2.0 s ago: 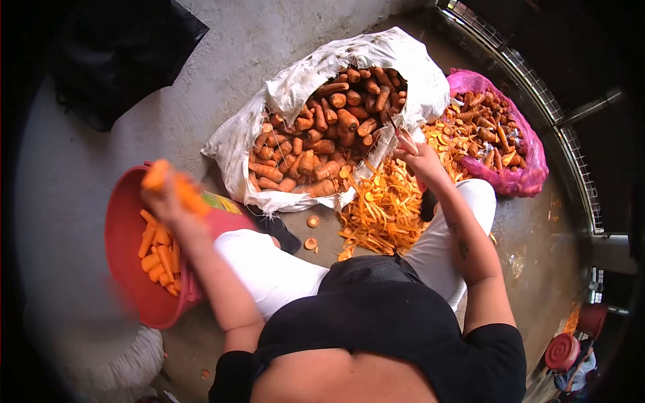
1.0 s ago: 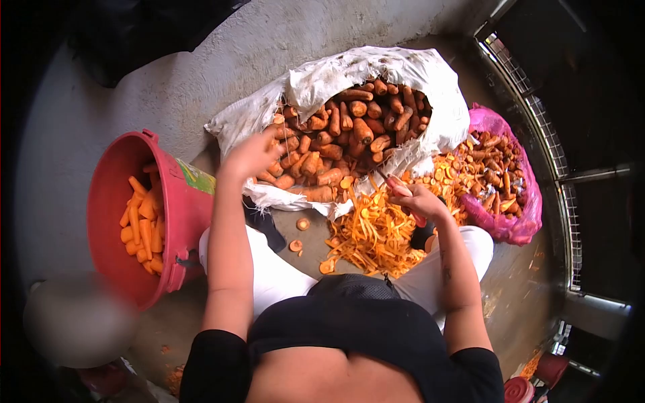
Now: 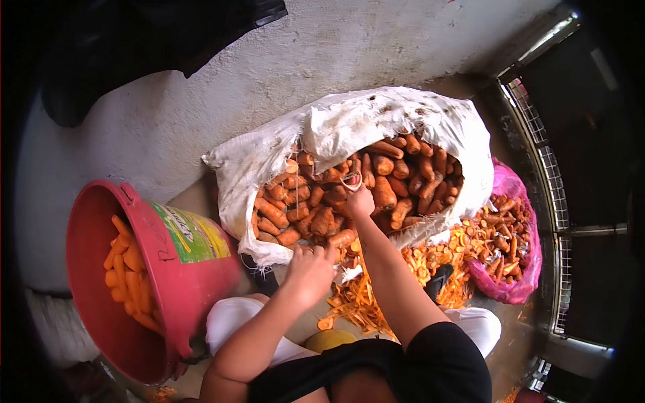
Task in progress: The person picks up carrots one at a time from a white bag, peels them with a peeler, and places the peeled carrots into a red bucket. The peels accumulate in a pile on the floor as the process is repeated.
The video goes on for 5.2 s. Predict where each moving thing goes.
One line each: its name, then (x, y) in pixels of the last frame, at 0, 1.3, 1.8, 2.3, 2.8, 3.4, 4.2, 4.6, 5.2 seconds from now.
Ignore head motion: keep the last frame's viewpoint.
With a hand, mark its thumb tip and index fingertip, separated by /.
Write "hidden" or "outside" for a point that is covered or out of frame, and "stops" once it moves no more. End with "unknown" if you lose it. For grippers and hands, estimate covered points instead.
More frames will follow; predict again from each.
thick tapered carrot: (341, 240) (361, 223) (362, 216) (368, 222) (370, 222) (369, 232) (348, 254) (343, 256) (337, 235)
red-handled knife: hidden (425, 286) (441, 253) (419, 274) (416, 275) (406, 297) (413, 315) (405, 318) (410, 285)
Y-shaped vegetable peeler: (352, 182) (433, 257) (442, 260) (422, 277) (419, 274) (409, 295) (415, 304) (411, 302) (432, 276)
left hand: (333, 270)/(330, 247) (371, 223)/(384, 240) (391, 256)/(377, 239) (388, 259)/(388, 240) (380, 260)/(385, 246) (376, 284)/(378, 274) (396, 328)/(395, 330) (398, 323)/(392, 322) (356, 252)/(373, 264)
right hand: (348, 188)/(357, 186) (416, 265)/(416, 273) (432, 262)/(428, 259) (412, 281)/(407, 280) (412, 277)/(404, 283) (403, 298)/(393, 303) (409, 308)/(404, 308) (408, 302)/(404, 302) (427, 277)/(427, 280)

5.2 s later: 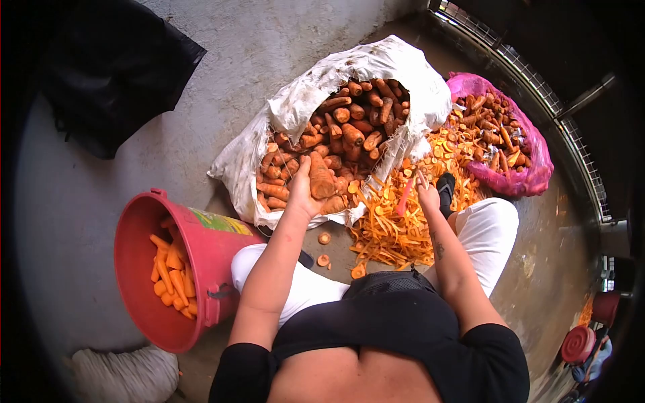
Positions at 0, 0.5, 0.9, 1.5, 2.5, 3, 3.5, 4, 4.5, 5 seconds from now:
thick tapered carrot: (321, 176) (330, 176) (346, 176) (357, 186) (368, 203) (360, 192) (369, 200) (369, 204) (354, 193) (358, 197)
red-handled knife: (405, 195) (413, 177) stops
Y-shaped vegetable peeler: (421, 179) (377, 147) (367, 166) (370, 184) (387, 166) (384, 182) (382, 193) (391, 163) (368, 188) (370, 197)
left hand: (306, 155)/(327, 161) (319, 155)/(337, 162) (337, 153)/(358, 158) (350, 163)/(365, 166) (364, 180)/(381, 184) (355, 170)/(370, 175) (362, 176)/(376, 182) (364, 176)/(383, 181) (345, 171)/(359, 175) (353, 175)/(368, 179)
right hand: (415, 181)/(421, 187) (386, 142)/(382, 144) (364, 141)/(375, 153) (368, 156)/(387, 167) (390, 139)/(401, 153) (385, 153)/(400, 166) (380, 163)/(392, 174) (397, 134)/(407, 147) (370, 160)/(384, 170) (369, 171)/(384, 178)

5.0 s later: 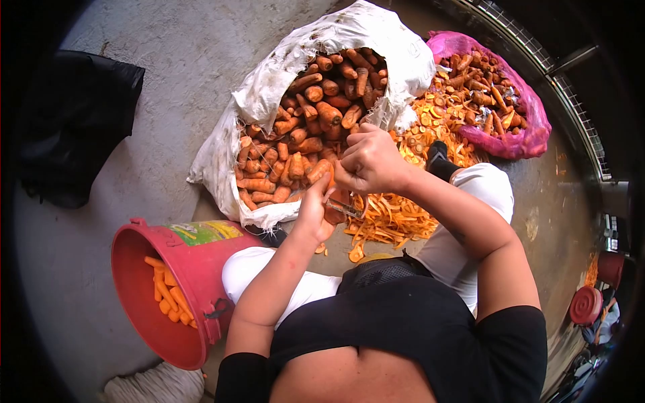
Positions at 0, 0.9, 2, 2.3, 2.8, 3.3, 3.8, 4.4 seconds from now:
Y-shaped vegetable peeler: (346, 200) (342, 195) (340, 187) (340, 193) (366, 142) (339, 192) (346, 176) (344, 186)
left hand: (327, 172)/(344, 173) (321, 166)/(340, 171) (321, 166)/(336, 168) (321, 171)/(336, 172) (333, 179)/(358, 183) (319, 165)/(334, 164) (328, 167)/(343, 169) (322, 166)/(338, 168)
right hand: (341, 170)/(360, 174) (339, 159)/(362, 169) (341, 151)/(360, 159) (336, 163)/(359, 169) (374, 113)/(390, 128) (336, 156)/(357, 167) (344, 145)/(363, 158) (344, 147)/(358, 157)

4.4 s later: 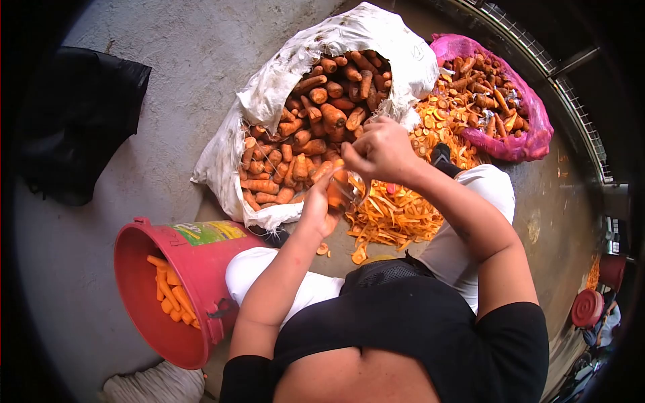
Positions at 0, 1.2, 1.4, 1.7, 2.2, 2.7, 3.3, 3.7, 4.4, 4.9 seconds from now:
Y-shaped vegetable peeler: (350, 186) (346, 189) (348, 195) (356, 158) (350, 159) (347, 183) (345, 174) (341, 194) (342, 169) (341, 190)
left hand: (327, 167)/(343, 169) (329, 161)/(343, 164) (334, 166)/(347, 168) (335, 178)/(355, 178) (321, 171)/(341, 172) (328, 174)/(344, 173) (318, 167)/(337, 166) (322, 169)/(341, 171) stops
right hand: (349, 148)/(363, 159) (346, 154)/(362, 165) (346, 161)/(365, 171) (359, 131)/(374, 144) (352, 130)/(364, 143) (346, 153)/(360, 163) (346, 142)/(357, 154) (341, 159)/(356, 168) (345, 138)/(356, 150) (342, 156)/(357, 166)

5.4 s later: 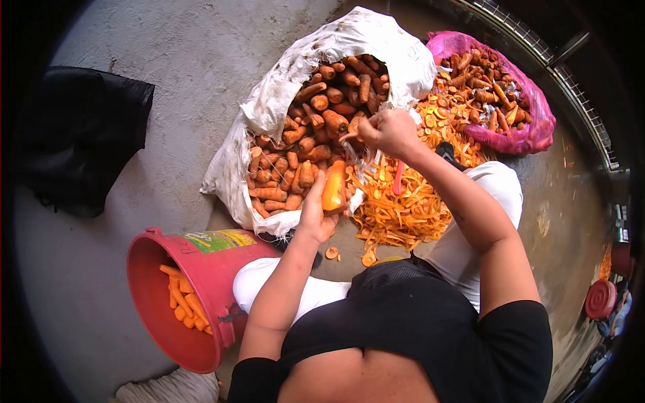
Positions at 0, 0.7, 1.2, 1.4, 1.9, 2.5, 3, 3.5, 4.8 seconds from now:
thick tapered carrot: (334, 187) (346, 201) (334, 193) (336, 196) (339, 195) (340, 197) (338, 190) stops
Y-shaped vegetable peeler: (358, 147) (353, 169) (345, 181) (342, 196) (365, 141) (349, 178) (346, 171) (355, 155) (380, 127)
left hand: (323, 173)/(342, 176) (334, 186)/(351, 187) (322, 176)/(339, 178) (325, 177)/(340, 176) (330, 178)/(349, 181) (328, 175)/(346, 177) (326, 175)/(344, 174) (331, 181)/(350, 182) (328, 176)/(353, 183)
right hand: (361, 122)/(370, 134) (353, 139)/(368, 153) (341, 150)/(354, 159) (339, 163)/(354, 171) (370, 114)/(384, 128) (345, 151)/(360, 163) (346, 137)/(358, 153) (359, 124)/(376, 144) (385, 99)/(401, 115)

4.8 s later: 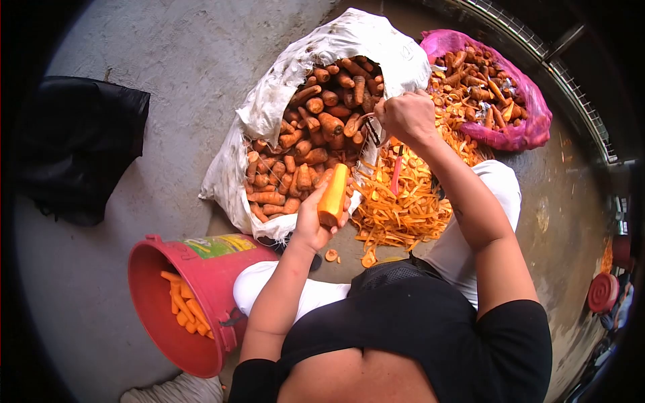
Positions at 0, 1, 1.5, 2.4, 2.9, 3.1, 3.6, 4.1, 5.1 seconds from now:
thick tapered carrot: (334, 194) (334, 193) (330, 196) (332, 192) (336, 199) (335, 195) (331, 200) (325, 188) (315, 179)
Y-shaped vegetable peeler: (374, 129) (374, 125) (338, 197) (347, 156) (340, 193) (354, 148) (341, 201) (371, 129) (373, 130)
left hand: (323, 180)/(348, 186) (324, 179)/(347, 183) (317, 177)/(332, 173) (320, 181)/(340, 183) (325, 180)/(342, 182) (324, 180)/(344, 185) (322, 179)/(341, 182) (313, 175)/(332, 177) (310, 164)/(317, 167)
right hand: (378, 101)/(394, 116) (382, 97)/(396, 112) (331, 160)/(347, 168) (350, 128)/(360, 147) (335, 163)/(354, 171) (358, 118)/(377, 133) (335, 166)/(350, 174) (370, 108)/(382, 131) (370, 135)/(379, 124)

